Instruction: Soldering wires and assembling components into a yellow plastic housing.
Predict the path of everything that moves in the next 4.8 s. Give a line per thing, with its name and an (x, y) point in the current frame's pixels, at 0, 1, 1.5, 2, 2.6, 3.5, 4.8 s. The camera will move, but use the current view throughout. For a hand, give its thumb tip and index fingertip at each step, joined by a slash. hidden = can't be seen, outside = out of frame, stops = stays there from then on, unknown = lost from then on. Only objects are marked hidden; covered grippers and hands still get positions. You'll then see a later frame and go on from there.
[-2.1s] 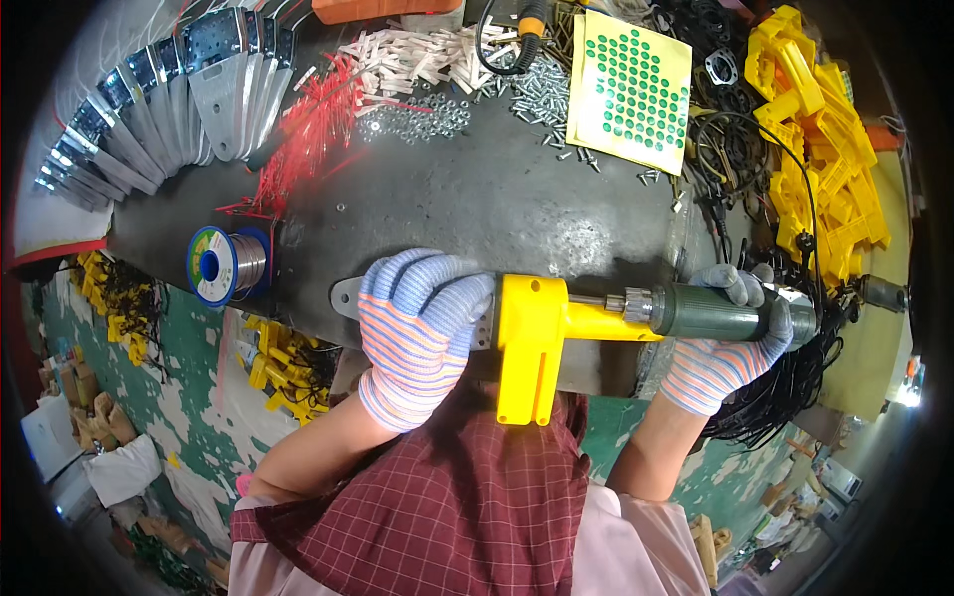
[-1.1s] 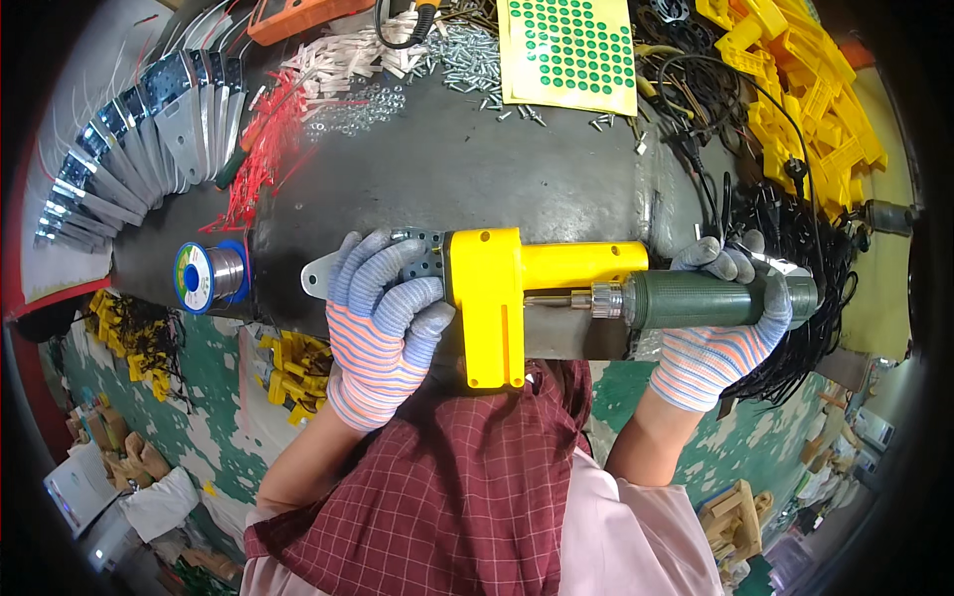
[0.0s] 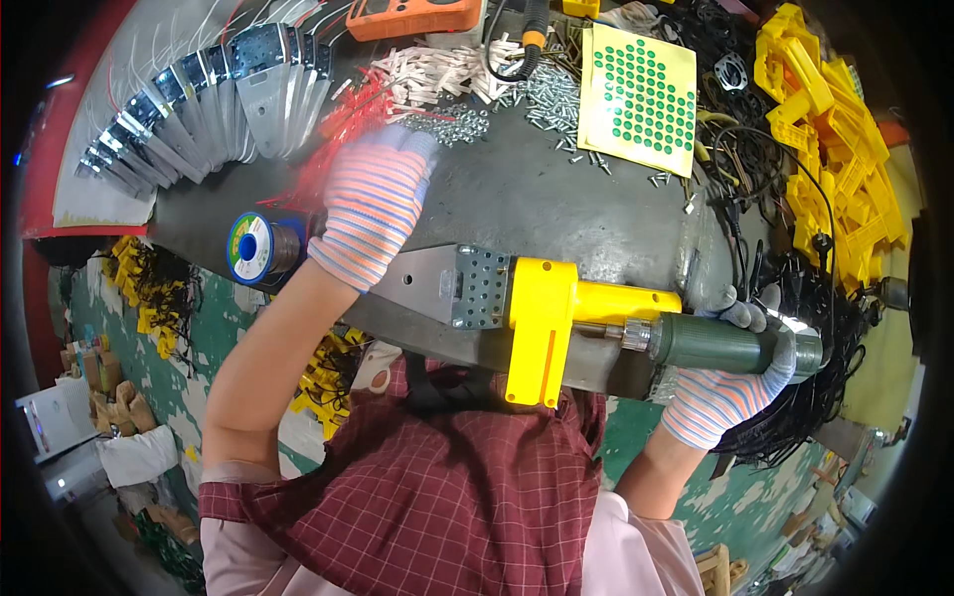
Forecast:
yellow pipe welder with metal plate and black cord: (541, 301) (549, 302) (548, 302) (549, 302) (545, 301) (546, 302) (466, 285)
green electric screwdriver: (713, 344) (719, 346) (719, 349) (720, 346) (716, 342) (721, 347) (712, 234)
left hand: (414, 165)/(411, 147) (492, 326)/(480, 316) (488, 325)/(486, 308) (492, 324)/(492, 304) (488, 323)/(481, 311) (485, 325)/(494, 312) (439, 328)/(397, 240)
right hand: (791, 341)/(772, 287) (798, 342)/(777, 290) (795, 352)/(784, 304) (800, 349)/(783, 291) (795, 343)/(777, 291) (793, 344)/(780, 298) (697, 223)/(715, 185)

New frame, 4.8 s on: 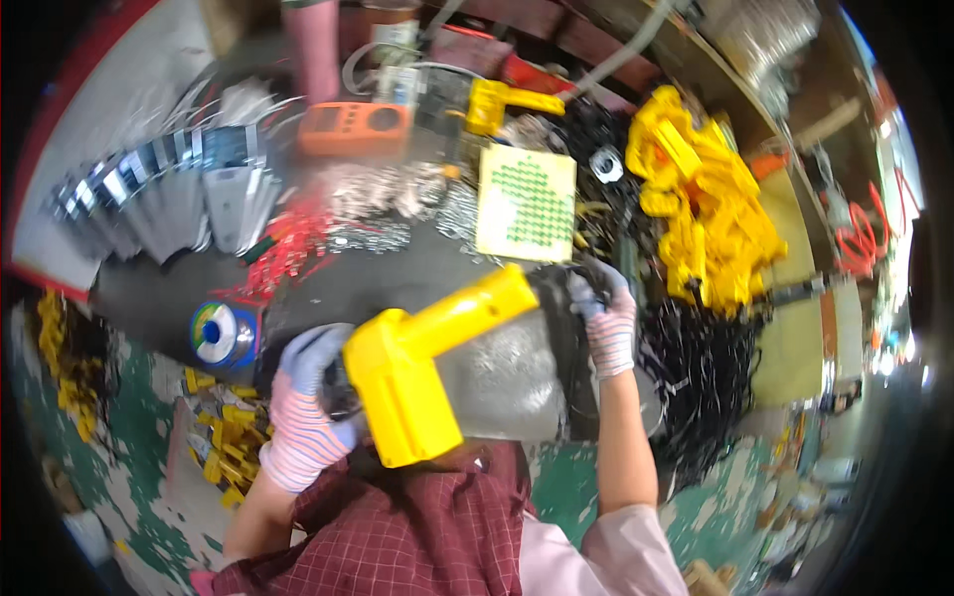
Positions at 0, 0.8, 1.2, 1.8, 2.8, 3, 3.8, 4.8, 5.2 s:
yellow pipe welder with metal plate and black cord: (400, 365) (318, 353) (318, 354) (351, 366) (332, 350) (332, 350) (332, 350) (332, 350) (341, 361)
green electric screwdriver: (589, 298) hidden hidden hidden hidden (625, 305) stops
yellow sheets of green stickers: (526, 204) (526, 204) (526, 204) (526, 204) (513, 279) (499, 335) (489, 348) (485, 354) (485, 354)
left hand: (379, 403)/(343, 333) (298, 398)/(273, 348) (280, 388)/(270, 344) (305, 385)/(277, 348) (505, 285)/(441, 198) (484, 315)/(493, 292) (465, 317)/(420, 238) (344, 86)/(347, 28) (206, 53)/(198, 74)
right hand: (575, 292)/(588, 260) (404, 72)/(410, 54) (398, 66)/(397, 71) (377, 95)/(387, 73) (586, 273)/(586, 204) (583, 290)/(629, 254) (532, 283)/(541, 267) (510, 325)/(496, 313) (601, 215)/(600, 204)

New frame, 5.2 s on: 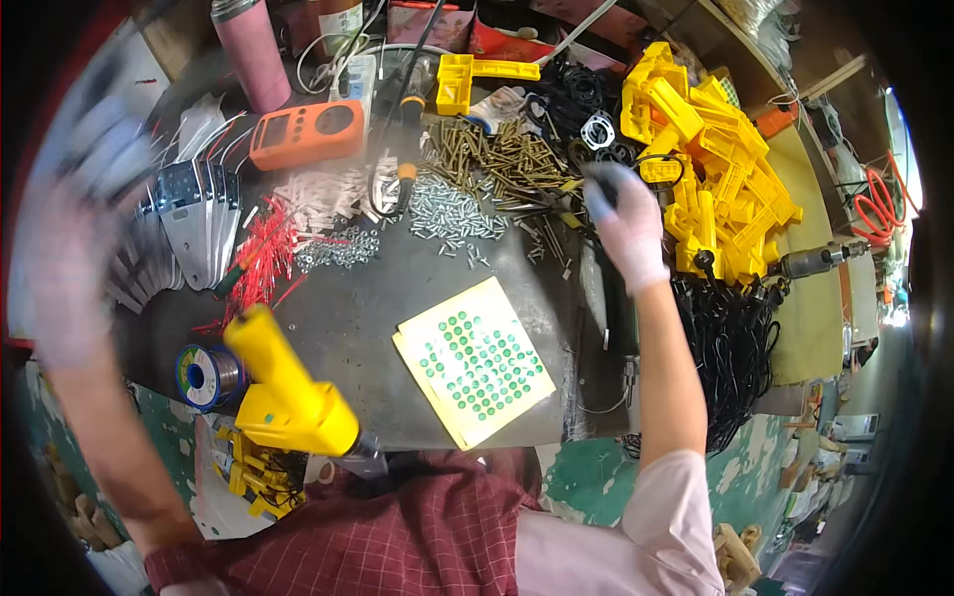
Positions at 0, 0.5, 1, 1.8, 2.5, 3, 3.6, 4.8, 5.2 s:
yellow pipe welder with metal plate and black cord: (306, 413) (203, 484) (247, 460) hidden hidden hidden hidden hidden hidden
metal heating plate with white wires: (188, 223) (188, 223) (188, 223) (304, 317) (383, 414) (390, 411) (392, 405) stops
black ring spacer: hidden hidden hidden (503, 350) (491, 376) (433, 404) (441, 398) hidden (428, 392)
yellow plastic housing half: hidden hidden hidden hidden hidden hidden hidden (480, 289) (373, 304)
right hand: (591, 186)/(589, 172) (609, 119)/(618, 119) (568, 369)/(562, 364) (535, 362)/(538, 355) (511, 397)/(519, 388) (441, 429)/(446, 408) (442, 435)/(437, 401) (536, 360)/(501, 298) (512, 177)/(519, 162)

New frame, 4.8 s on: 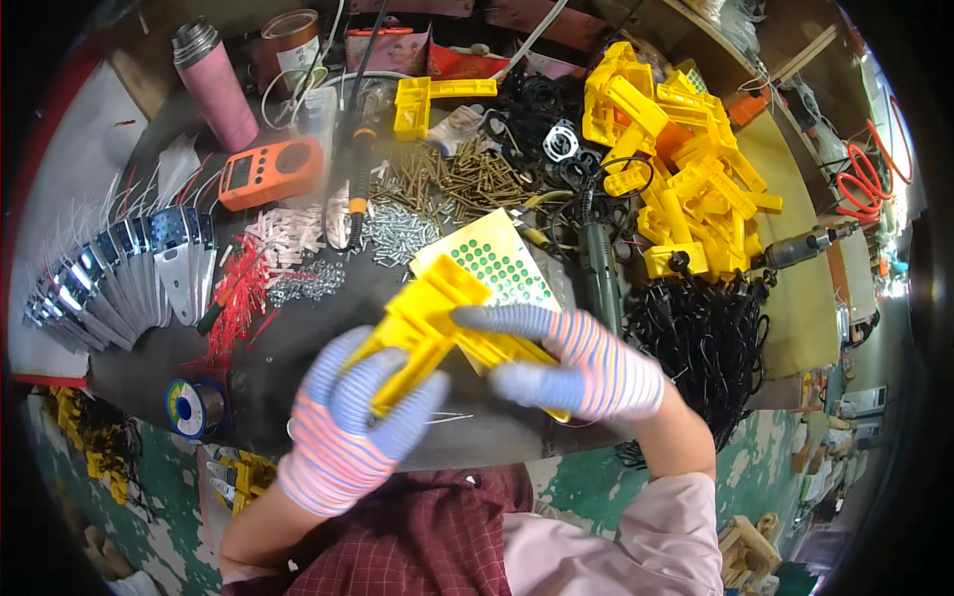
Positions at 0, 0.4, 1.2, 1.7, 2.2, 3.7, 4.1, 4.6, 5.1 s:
yellow plastic housing half: (443, 316) (349, 332) (383, 365) (317, 336) (388, 345) (514, 304) (477, 367) (455, 382) (447, 387)
left hand: (407, 400)/(439, 387) (311, 395)/(292, 360) (345, 417)/(321, 374) (276, 396)/(262, 363) (362, 415)/(327, 374) (461, 348)/(478, 318) (423, 423)/(413, 351) (427, 451)/(392, 374) (425, 442)/(398, 384)
right hand: (495, 382)/(464, 324) (486, 202)/(492, 187) (413, 370)/(431, 349) (458, 254)/(449, 242) (412, 372)/(420, 353) (558, 329)/(554, 300) (496, 416)/(468, 376) (466, 413)/(473, 366) (440, 451)/(472, 371)

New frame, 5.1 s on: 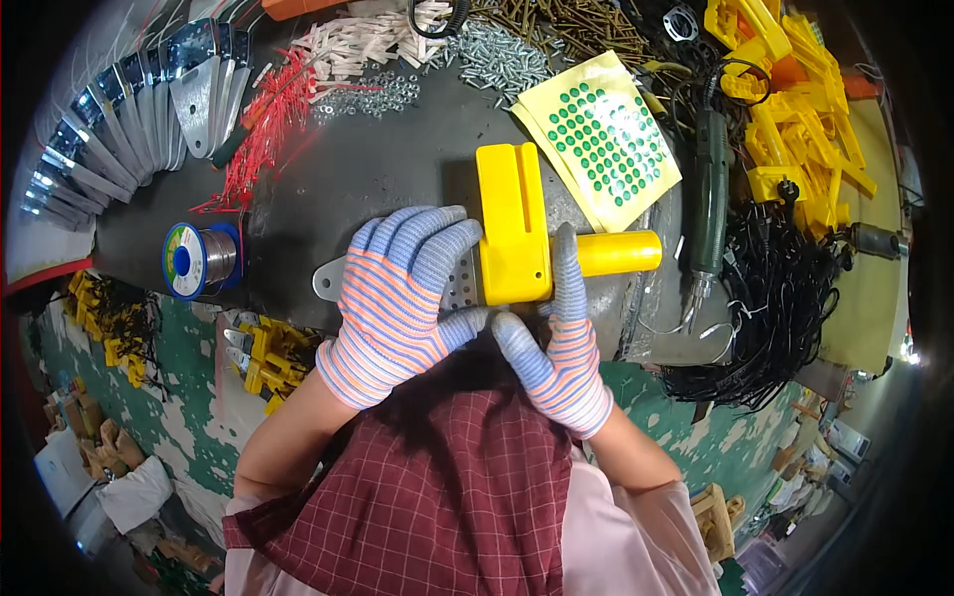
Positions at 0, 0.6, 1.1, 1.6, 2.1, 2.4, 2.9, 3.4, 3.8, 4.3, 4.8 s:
green electric screwdriver: (710, 197) (710, 197) (744, 179) (711, 294) (695, 284) (690, 279) (692, 281) (687, 279) (694, 279) (696, 288) (694, 287)
metal heating plate with white wires: (419, 277) (418, 280) (423, 276) (412, 280) (408, 283) (412, 273) (401, 263) (401, 263) (399, 256) stops
yellow plastic housing half: (526, 249) (514, 246) (518, 246) (508, 246) stops
left hand: (490, 314)/(474, 229) (492, 306)/(475, 225) (487, 301)/(473, 224) (478, 303)/(476, 230) (476, 306)/(472, 230) (481, 302)/(474, 222) (371, 152)/(369, 128) (364, 127)/(369, 109) (436, 298)/(427, 289) (452, 297)/(439, 291) (450, 301)/(443, 284)
right hand: (504, 329)/(567, 232) (543, 343)/(567, 257) (719, 198)/(747, 165) (793, 290)/(766, 229) (774, 268)/(737, 222) (768, 272)/(737, 228) (769, 274)/(743, 225) (770, 269)/(740, 219) (777, 277)/(743, 215) (782, 286)/(752, 230) (781, 288)/(750, 231)

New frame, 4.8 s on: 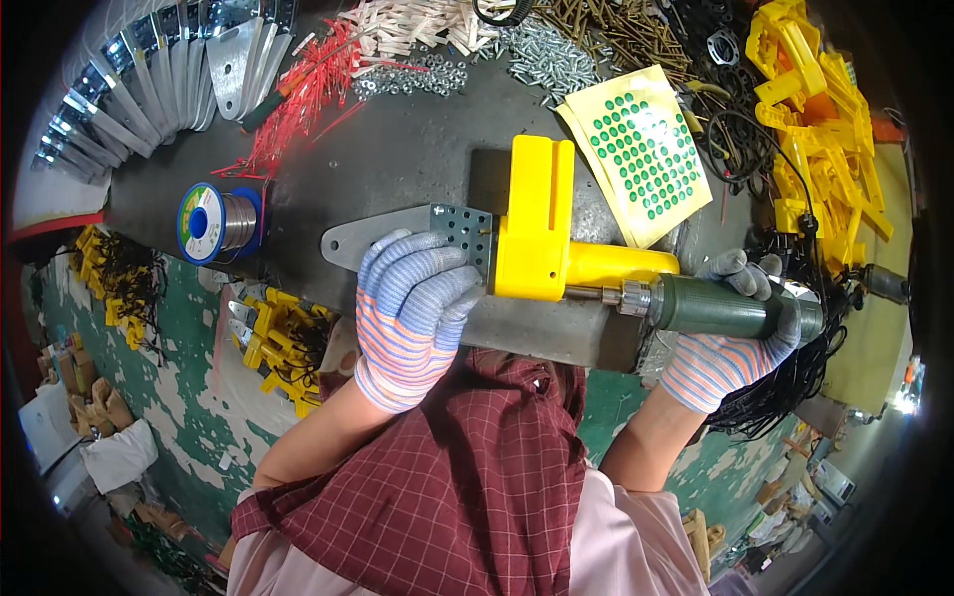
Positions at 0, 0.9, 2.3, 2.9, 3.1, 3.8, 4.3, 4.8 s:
green electric screwdriver: (715, 308) (713, 269) (715, 255) (715, 262) (716, 266) (720, 262) (747, 176) (702, 154)
metal heating plate with white wires: (426, 241) (435, 262) (435, 251) (423, 244) (423, 245) (423, 244) (394, 234) (367, 258)
yellow plastic housing half: (540, 246) (531, 247) (536, 246) (536, 249) (536, 249) (539, 246) (522, 206) (504, 281)
left hand: (475, 296)/(471, 277) (490, 239)/(479, 215) (438, 178)/(434, 163) (461, 249)/(454, 232) (465, 251)/(463, 232) (459, 245)/(476, 226) (428, 273)/(429, 218) (384, 258)/(372, 200)
right hand: (797, 318)/(774, 259) (801, 272)/(771, 219) (792, 249)/(762, 215) (797, 259)/(768, 216) (796, 262)/(773, 224) (800, 258)/(773, 224) (737, 192)/(746, 155) (814, 313)/(820, 318)

